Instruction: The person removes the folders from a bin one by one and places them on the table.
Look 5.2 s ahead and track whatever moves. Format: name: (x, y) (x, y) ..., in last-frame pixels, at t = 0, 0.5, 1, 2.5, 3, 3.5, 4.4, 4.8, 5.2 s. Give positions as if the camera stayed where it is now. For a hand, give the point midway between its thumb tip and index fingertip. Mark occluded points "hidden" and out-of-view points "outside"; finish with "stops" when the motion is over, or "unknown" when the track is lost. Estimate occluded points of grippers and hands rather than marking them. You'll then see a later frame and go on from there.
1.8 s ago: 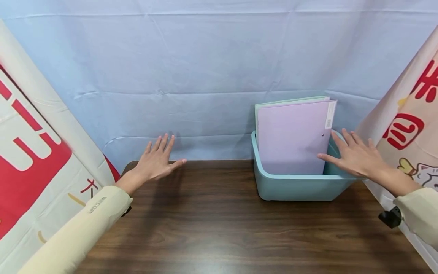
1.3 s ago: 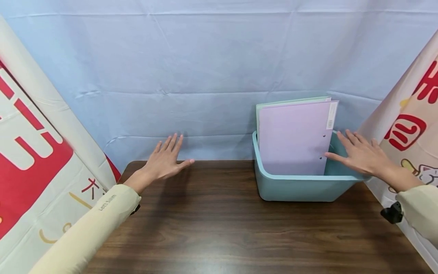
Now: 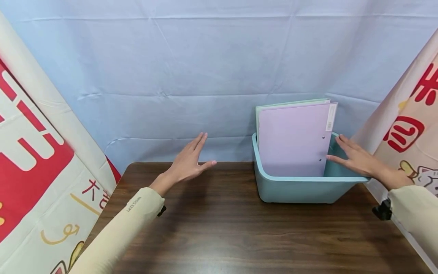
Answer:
left hand: (217, 148) (229, 146) (240, 142) (263, 133) (264, 132) (269, 130) (281, 133) (286, 137) (285, 137)

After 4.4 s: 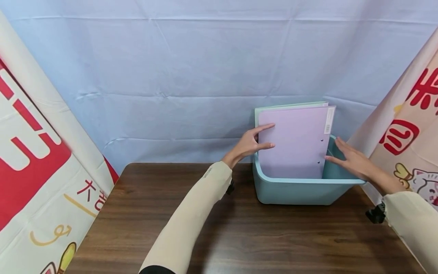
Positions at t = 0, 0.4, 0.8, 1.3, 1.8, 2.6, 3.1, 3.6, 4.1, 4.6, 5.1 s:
lavender folder: (294, 146) (294, 146) (293, 147) (292, 147) (289, 139) (282, 128) (281, 124) (276, 118) (265, 112) (254, 105) (243, 104)
left hand: (280, 134) (285, 138) (284, 138) (282, 137) (276, 131) (266, 124) (260, 122) (251, 119) (238, 115) (226, 111) (213, 111)

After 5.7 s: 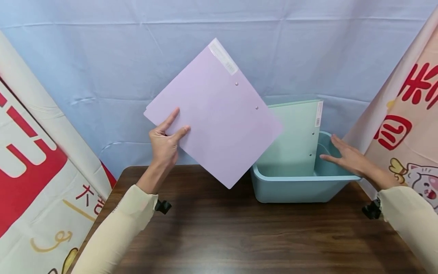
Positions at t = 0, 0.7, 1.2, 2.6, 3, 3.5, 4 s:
lavender folder: (215, 116) (194, 128) (180, 138) (161, 174) (157, 180) (154, 183) (150, 184)
left hand: (189, 118) (169, 127) (157, 133) (145, 150) (144, 153) (139, 157) (138, 158)

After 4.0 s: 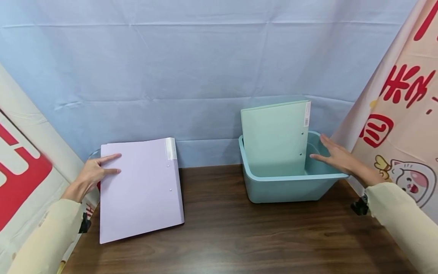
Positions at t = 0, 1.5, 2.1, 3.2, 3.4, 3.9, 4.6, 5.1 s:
lavender folder: (140, 189) (126, 204) (127, 207) (138, 213) stops
left hand: (127, 163) (118, 174) (116, 177) (127, 169) (129, 167) (135, 164) (146, 161) (153, 162)

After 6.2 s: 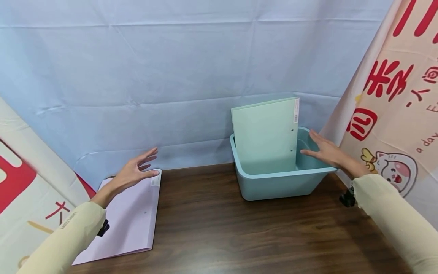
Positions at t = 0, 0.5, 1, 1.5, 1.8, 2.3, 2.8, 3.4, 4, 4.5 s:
left hand: (164, 160) (174, 160) (183, 159) (191, 157) (197, 155) (205, 153) (214, 149) (226, 144) (236, 140) (243, 137)

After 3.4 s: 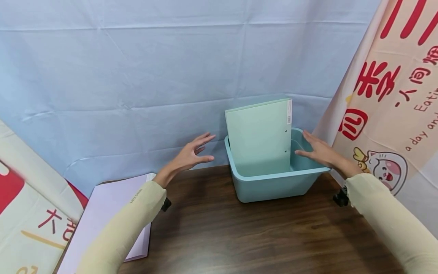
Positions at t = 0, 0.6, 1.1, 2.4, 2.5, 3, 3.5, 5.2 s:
mint green folder: (259, 139) (259, 139) (259, 139) (259, 139) (262, 140) (264, 141) (263, 141) (255, 127)
left hand: (220, 146) (230, 141) (237, 139) (252, 130) (253, 130) (257, 130) (255, 131) (242, 119)

